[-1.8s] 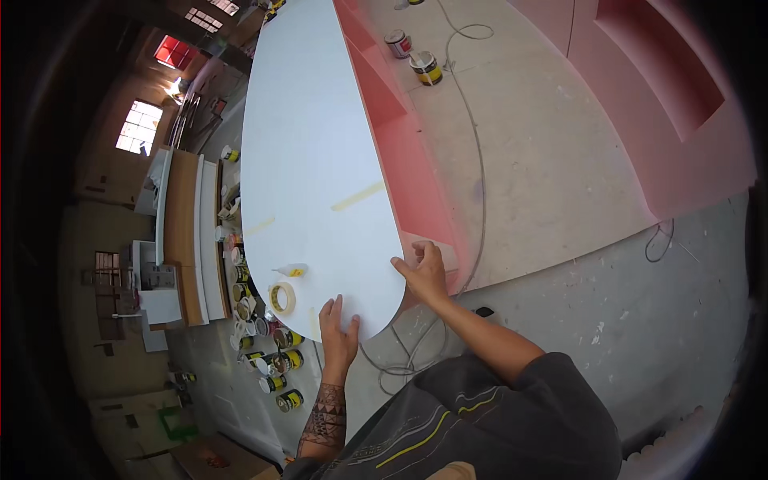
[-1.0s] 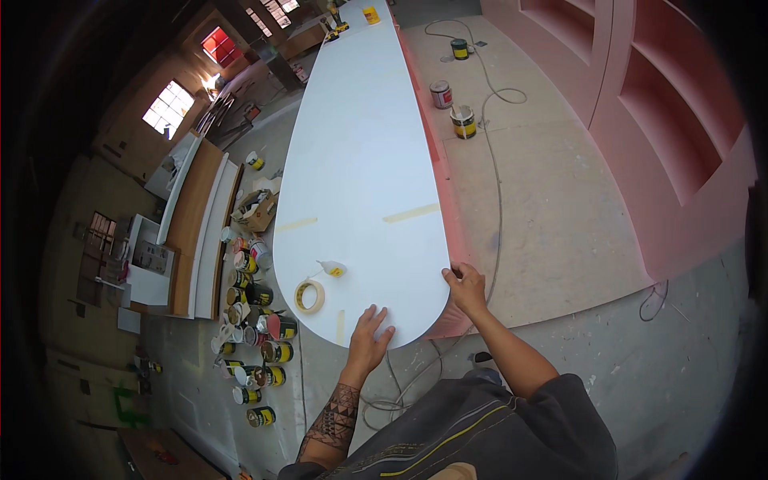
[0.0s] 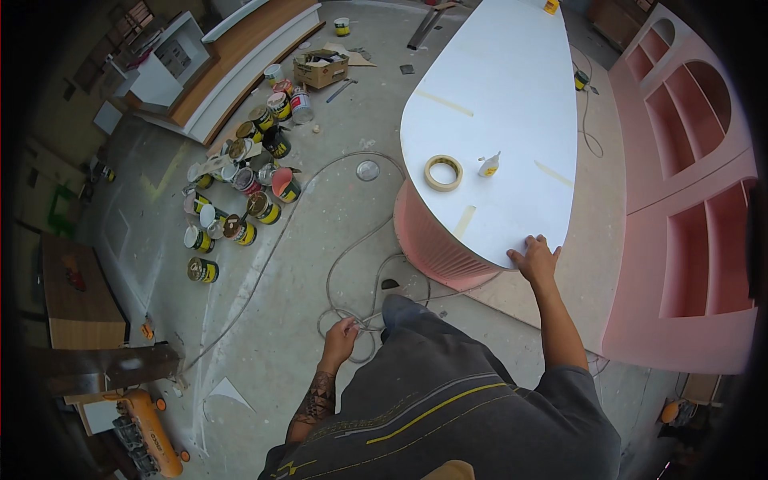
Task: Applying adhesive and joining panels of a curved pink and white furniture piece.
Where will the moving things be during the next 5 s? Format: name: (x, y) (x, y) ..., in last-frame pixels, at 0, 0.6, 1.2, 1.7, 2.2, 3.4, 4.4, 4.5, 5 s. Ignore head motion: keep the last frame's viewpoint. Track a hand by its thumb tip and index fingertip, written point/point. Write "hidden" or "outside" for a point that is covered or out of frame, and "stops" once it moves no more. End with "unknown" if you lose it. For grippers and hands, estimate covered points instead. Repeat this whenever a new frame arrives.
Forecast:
small clear glue bottle with yellow label: (490, 167) (490, 167) (495, 170) (429, 100) (359, 45) (325, 31) (443, 3) (453, 1) (490, 11)
left hand: (355, 327)/(352, 319) (273, 277)/(273, 276) (265, 246)/(267, 245) (277, 143)/(281, 142) (357, 75)/(364, 69) (328, 42)/(328, 44) (438, 17)/(440, 19) (449, 16)/(452, 18) (493, 24)/(497, 26)
right hand: (511, 253)/(529, 245) (529, 221)/(537, 233) (492, 192)/(514, 193) (439, 126)/(458, 134) (354, 66)/(368, 66) (459, 82)/(462, 82) (465, 43)/(468, 42) (465, 41)/(468, 41) (460, 76)/(466, 83)

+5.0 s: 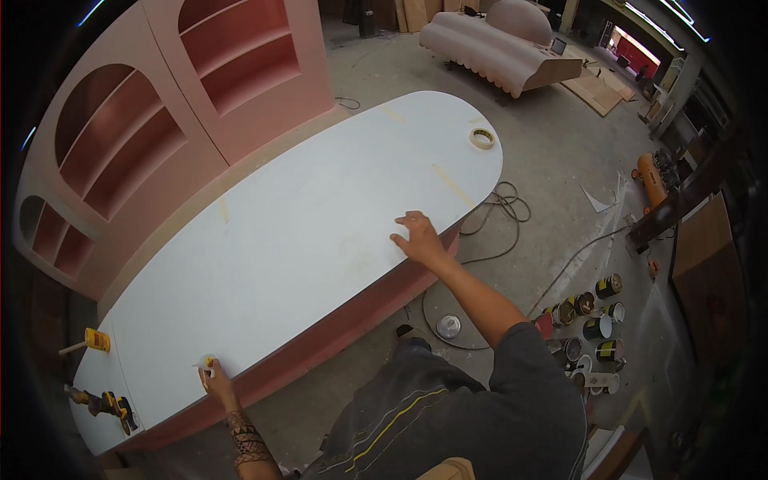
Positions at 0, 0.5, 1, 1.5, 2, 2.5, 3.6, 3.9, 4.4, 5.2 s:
roll of beige masking tape: (481, 138) (477, 138) (476, 137) (258, 336) (250, 431) (257, 440) (286, 429) (289, 425) (272, 458) (311, 450)
left hand: (214, 360)/(207, 358) (203, 375)/(196, 371) (247, 398)/(237, 406) (295, 354)/(263, 344) (285, 423)/(266, 416) (284, 435)/(277, 427) (312, 432)/(295, 417) (312, 441)/(288, 425) (300, 452)/(281, 440) (318, 451)/(305, 436)
right hand: (395, 238)/(399, 220) (470, 159)/(479, 147) (476, 142)/(475, 139) (291, 334)/(285, 328) (287, 432)/(278, 420) (277, 402)/(267, 385) (302, 400)/(296, 374) (290, 395)/(286, 394) (279, 410)/(273, 402) (333, 412)/(329, 414)

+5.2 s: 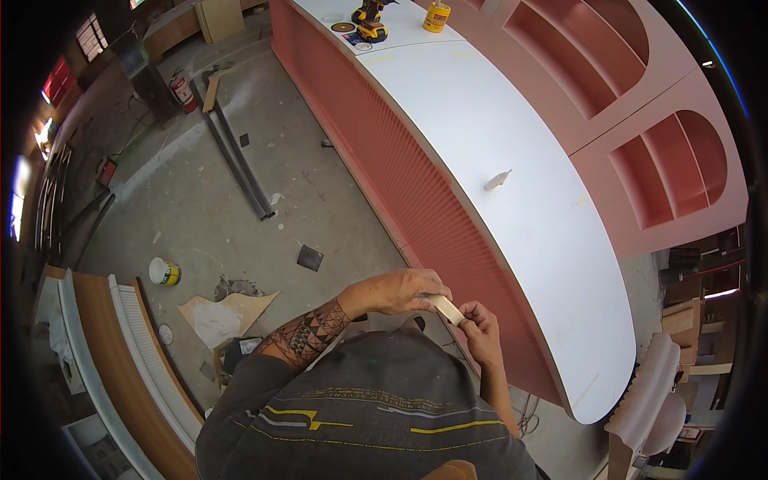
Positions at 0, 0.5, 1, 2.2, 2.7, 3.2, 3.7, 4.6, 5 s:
roll of beige masking tape: (445, 308) (454, 288) (466, 286) (460, 300) (460, 300) (466, 304) (484, 276) (483, 254) (519, 283)
strip of beige masking tape: hidden hidden hidden hidden hidden hidden (506, 259) (498, 232) (534, 271)
left hand: (435, 312)/(448, 296) (442, 316)/(450, 297) (445, 304)/(449, 297) (455, 304)/(450, 297) (457, 306)/(453, 301) (462, 319)/(460, 308) (481, 284)/(473, 279) (481, 251)/(475, 258) (522, 286)/(512, 283)
right hand: (462, 321)/(458, 317) (477, 296)/(463, 289) (479, 300)/(485, 290) (480, 305)/(478, 309) (484, 306)/(479, 310) (487, 299)/(493, 301) (524, 246)/(529, 250) (514, 219)/(511, 221) (549, 265)/(549, 268)

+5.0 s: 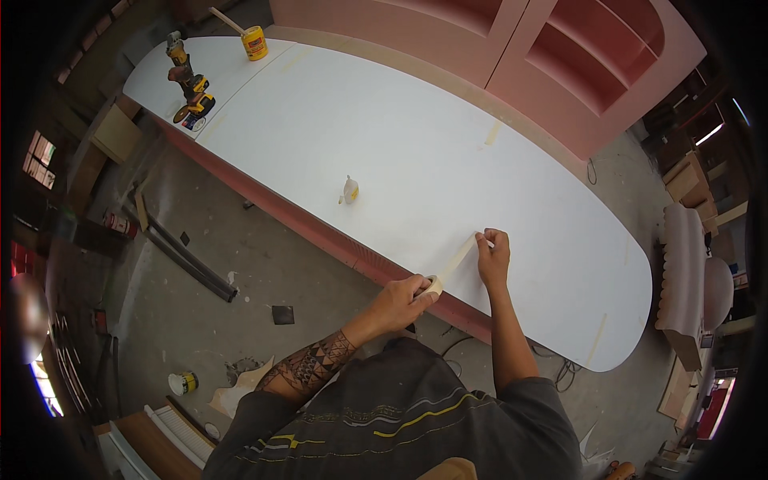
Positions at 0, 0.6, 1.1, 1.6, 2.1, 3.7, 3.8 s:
roll of beige masking tape: (427, 290) (393, 282) (384, 284) (390, 283) (396, 286) (324, 183) (324, 183)
strip of beige masking tape: (457, 257) (417, 249) (414, 248) (410, 262) (418, 263) stops
left hand: (433, 292)/(427, 289) (400, 277)/(389, 290) (394, 279)/(385, 290) (397, 279)/(391, 290) (395, 292)/(397, 282) (334, 205)/(318, 188) (338, 219)/(321, 205)
right hand: (480, 235)/(484, 236) (438, 221)/(444, 221) (440, 215)/(452, 210) (411, 251)/(437, 220) (418, 263)/(446, 216) (425, 250)/(445, 215) (424, 250)/(444, 214)

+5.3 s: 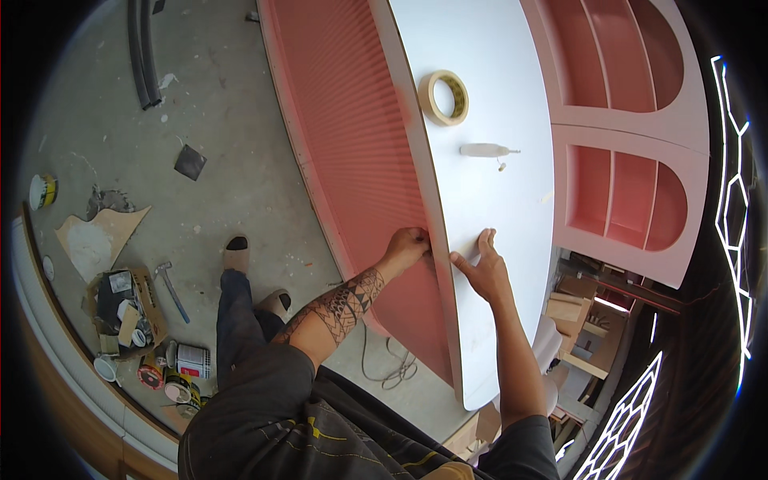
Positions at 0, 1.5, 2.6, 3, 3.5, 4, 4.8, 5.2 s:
strip of beige masking tape: (445, 256) (445, 257) (484, 259) (488, 267) (490, 259) (490, 259) hidden hidden
left hand: (433, 240)/(432, 242) (433, 243)/(444, 240) (395, 207)/(416, 220) (400, 209)/(413, 219) (246, 154)/(269, 178) (167, 78)/(182, 97) (132, 17)/(132, 26) (137, 26)/(131, 30)
right hand: (451, 256)/(491, 231) (452, 252)/(488, 232) (434, 244)/(469, 223) (440, 237)/(463, 224) (464, 227)/(468, 231) (502, 260)/(498, 258) outside outside

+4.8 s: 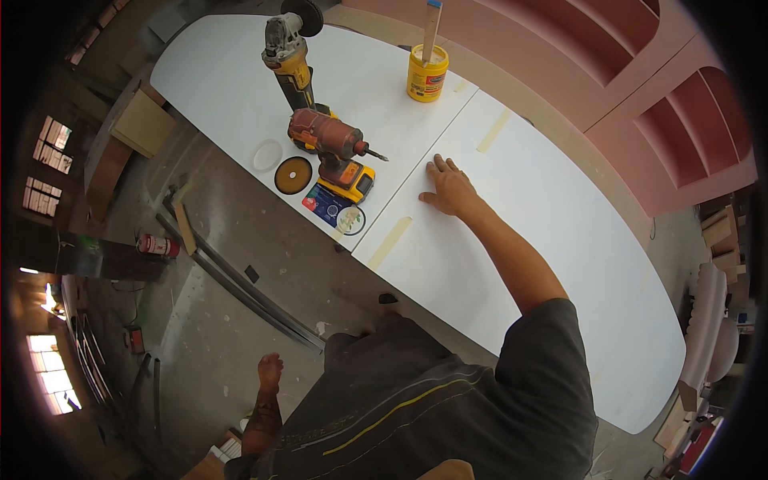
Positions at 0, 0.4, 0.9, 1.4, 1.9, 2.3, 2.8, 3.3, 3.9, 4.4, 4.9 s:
left hand: (276, 354)/(281, 355) (285, 353)/(282, 356) (264, 247)/(268, 245) (290, 282)/(291, 280) (307, 316)/(310, 316) (303, 261)/(305, 258) (293, 348)/(293, 349) (275, 354)/(280, 356) (237, 310)/(242, 311) (202, 250)/(208, 252) (195, 284)/(191, 282)
right hand: (425, 196)/(431, 162) (420, 199)/(429, 165) (425, 202)/(434, 168) (422, 194)/(435, 161) (423, 199)/(441, 167) (426, 197)/(439, 165) (438, 189)/(448, 166) (447, 177)/(456, 146) (455, 183)/(461, 183) (456, 192)/(462, 172) (398, 284)/(411, 274)

